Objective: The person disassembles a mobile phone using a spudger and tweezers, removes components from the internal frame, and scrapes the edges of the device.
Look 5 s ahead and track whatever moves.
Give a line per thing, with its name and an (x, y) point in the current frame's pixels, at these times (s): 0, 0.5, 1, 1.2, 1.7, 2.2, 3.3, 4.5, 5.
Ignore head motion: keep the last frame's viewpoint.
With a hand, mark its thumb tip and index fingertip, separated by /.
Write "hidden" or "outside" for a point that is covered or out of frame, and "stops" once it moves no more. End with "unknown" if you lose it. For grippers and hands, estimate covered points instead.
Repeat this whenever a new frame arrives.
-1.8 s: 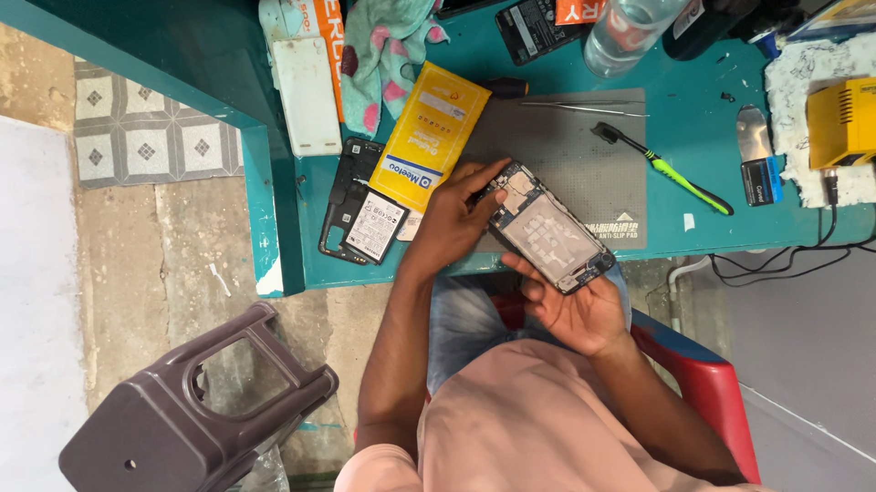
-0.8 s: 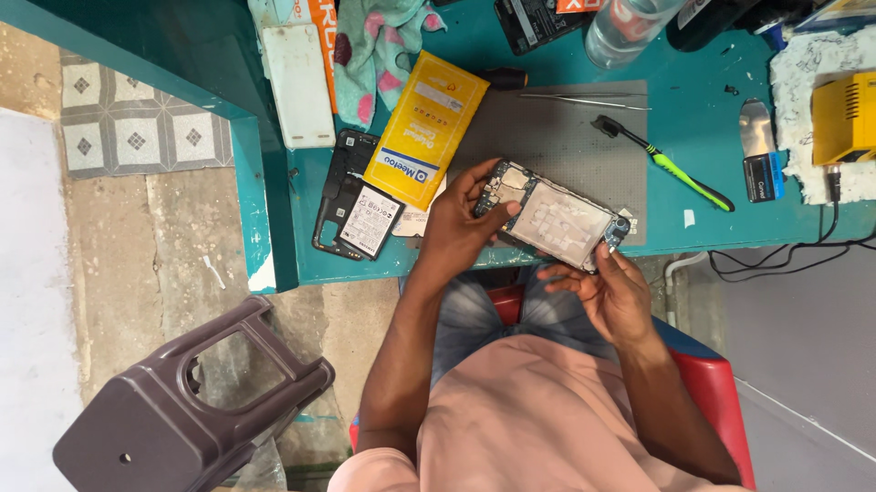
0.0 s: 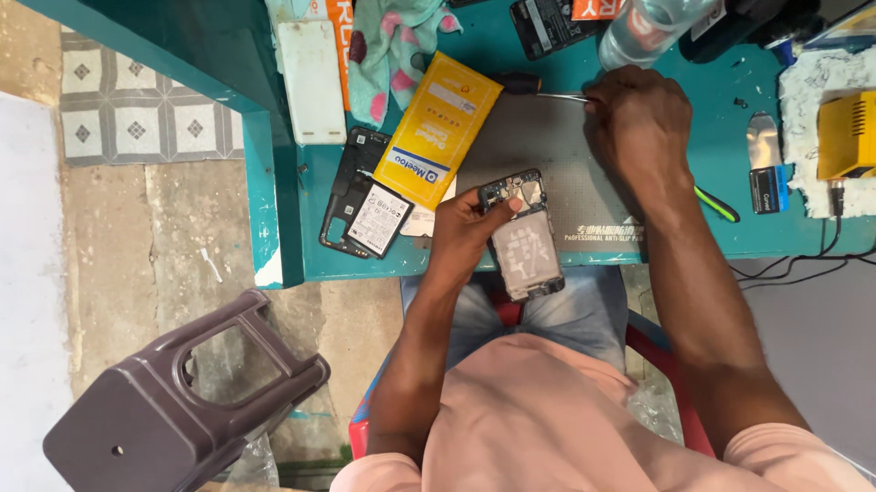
long metal tweezers: (582, 98) (709, 157) (602, 264) (590, 260) (589, 259) (592, 247) (593, 250) (601, 232) (585, 253)
right hand: (596, 107)/(594, 94) (695, 163)/(720, 140) (580, 257)/(602, 255) (571, 258)/(592, 257) (572, 254)/(590, 256) (581, 236)/(589, 239) (574, 245)/(583, 243) (590, 225)/(590, 221) (570, 243)/(575, 246)

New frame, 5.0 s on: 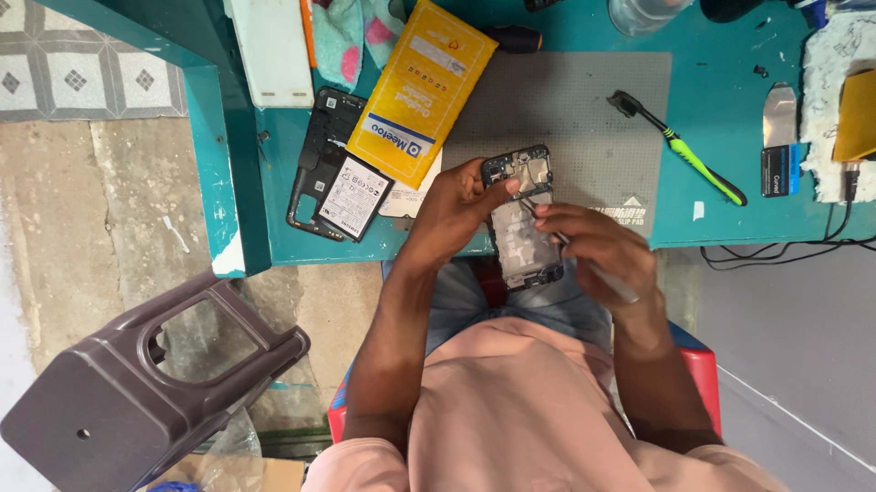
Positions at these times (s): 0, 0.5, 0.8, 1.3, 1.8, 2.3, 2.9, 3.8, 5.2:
long metal tweezers: (579, 251) (596, 230) (601, 219) (595, 238) (581, 257) (591, 241) (587, 233) stops
right hand: (562, 237)/(569, 245) (581, 223)/(584, 220) (555, 221)/(572, 196) (555, 223)/(570, 210) (542, 230)/(556, 221) (542, 220)/(554, 213) (539, 217)/(552, 205) stops

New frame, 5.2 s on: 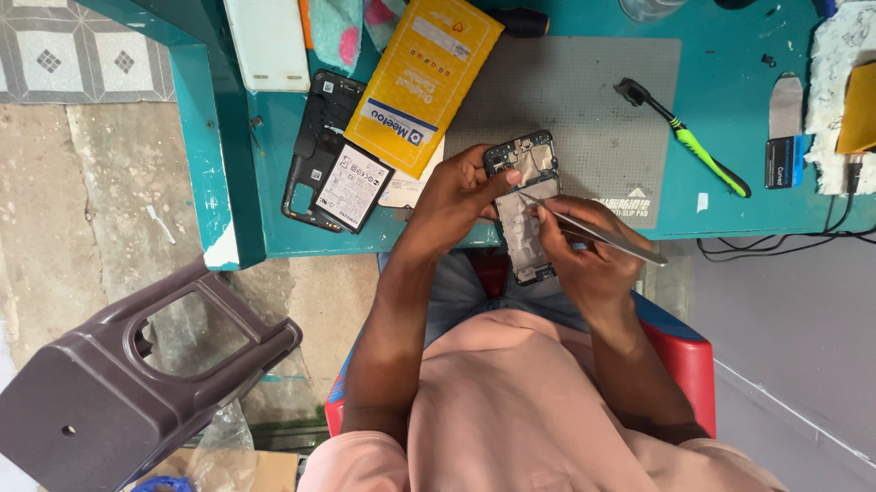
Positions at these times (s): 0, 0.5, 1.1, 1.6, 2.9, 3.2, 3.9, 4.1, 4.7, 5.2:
opened phone frame with exposed circuit board: (528, 206) (535, 187) (553, 184) (557, 178) (552, 174) stops
long metal tweezers: (591, 228) (665, 224) (648, 206) (605, 215) (608, 196) (600, 192) (584, 190) (578, 176) (586, 176) (588, 162)
left hand: (519, 175)/(519, 168) (508, 168)/(503, 149) (503, 193)/(479, 152) (512, 196)/(511, 158) stops
right hand: (542, 211)/(555, 197) (591, 216)/(627, 205) (588, 201)/(611, 188) (555, 201)/(568, 185) (557, 184)/(571, 181) (553, 182)/(567, 177) (535, 180)/(547, 177) (531, 175)/(546, 177) (534, 182)/(549, 180) (534, 176)/(554, 162)

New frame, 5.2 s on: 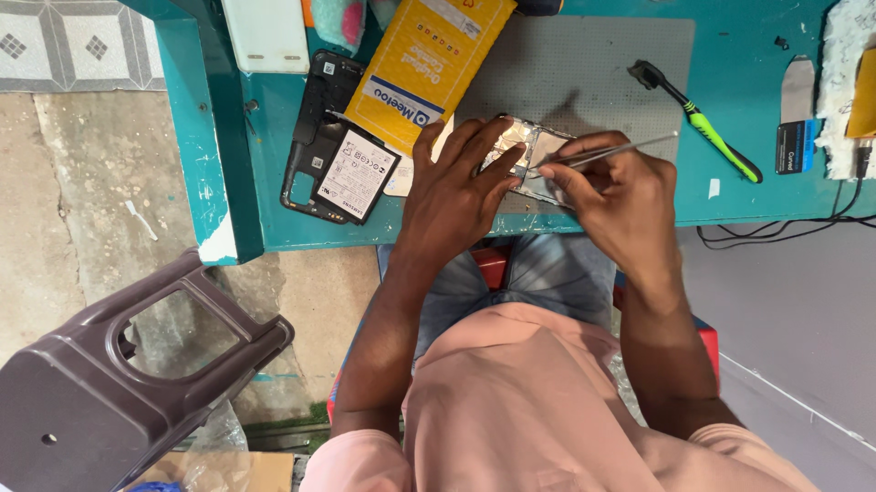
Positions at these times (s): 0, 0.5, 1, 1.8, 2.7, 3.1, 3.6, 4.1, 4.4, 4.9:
long metal tweezers: (602, 152) (578, 132) (588, 174) (573, 189) (635, 130) (668, 152) (686, 72) (606, 64) (559, 57) (559, 57)
left hand: (517, 185)/(520, 150) (516, 184)/(523, 155) (514, 182)/(522, 155) (509, 180)/(520, 154) (509, 178)/(516, 154) (511, 179)/(520, 152) (515, 179)/(518, 153) (512, 176)/(514, 154) (506, 181)/(510, 161) (494, 187)/(493, 178)
right hand: (546, 166)/(566, 152) (540, 164)/(557, 141) (543, 178)/(563, 168) (542, 187)/(558, 175) (561, 155)/(583, 144) (594, 152)/(619, 139) (600, 100)/(629, 92) (577, 79)/(604, 40) (453, 98)/(449, 73) (331, 104)/(336, 100)

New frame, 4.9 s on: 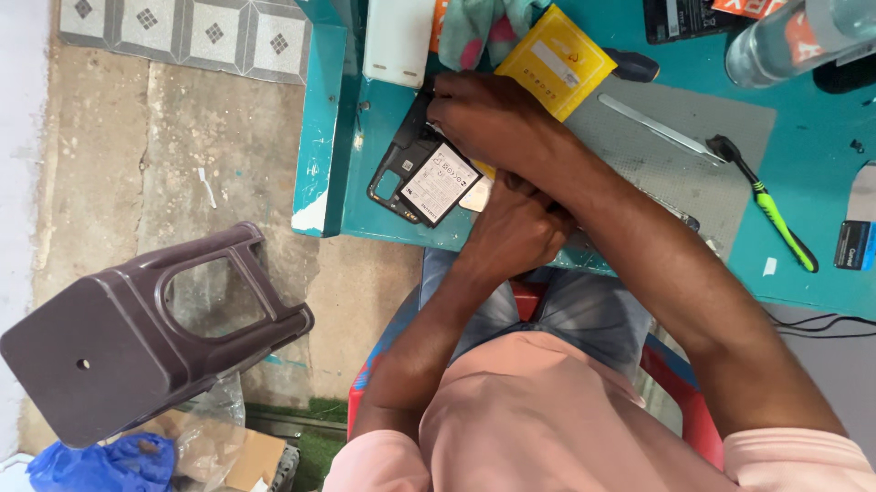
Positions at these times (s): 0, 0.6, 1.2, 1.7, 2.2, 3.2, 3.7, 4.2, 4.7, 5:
opened phone frame with exposed circuit board: (638, 227) (627, 221) (616, 215) (614, 209) (623, 207) (622, 210) (628, 208) stops
left hand: (566, 224)/(565, 216) (563, 224)/(558, 216) (579, 219)/(581, 197) (560, 212)/(580, 192) (559, 210)/(580, 192) (541, 200)/(568, 160) (538, 202)/(565, 184) (541, 206)/(574, 188) stops
right hand: (440, 125)/(444, 122) (443, 123)/(434, 113) (614, 158)/(621, 150) (606, 210)/(612, 202) (597, 227)/(597, 219) (618, 211)/(622, 205) (620, 211)/(626, 202) (614, 212)/(620, 204) (609, 226)/(594, 214) (609, 225)/(592, 214)

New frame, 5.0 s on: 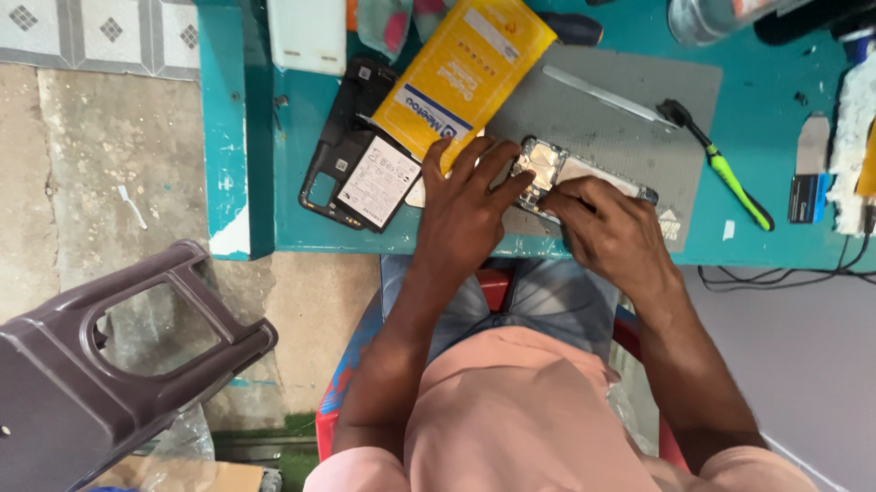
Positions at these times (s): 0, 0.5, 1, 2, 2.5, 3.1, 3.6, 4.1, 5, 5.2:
left hand: (498, 195)/(527, 175) (497, 191)/(525, 174) (496, 194)/(524, 174) (504, 198)/(514, 178) stops
right hand: (564, 209)/(545, 200) (562, 207)/(545, 200) (543, 218)/(541, 206) (368, 104)/(362, 98) (365, 108)/(359, 103) (370, 105)/(358, 98) (366, 104)/(372, 100) (369, 105)/(355, 95) (377, 106)/(357, 100) (361, 106)/(351, 98)

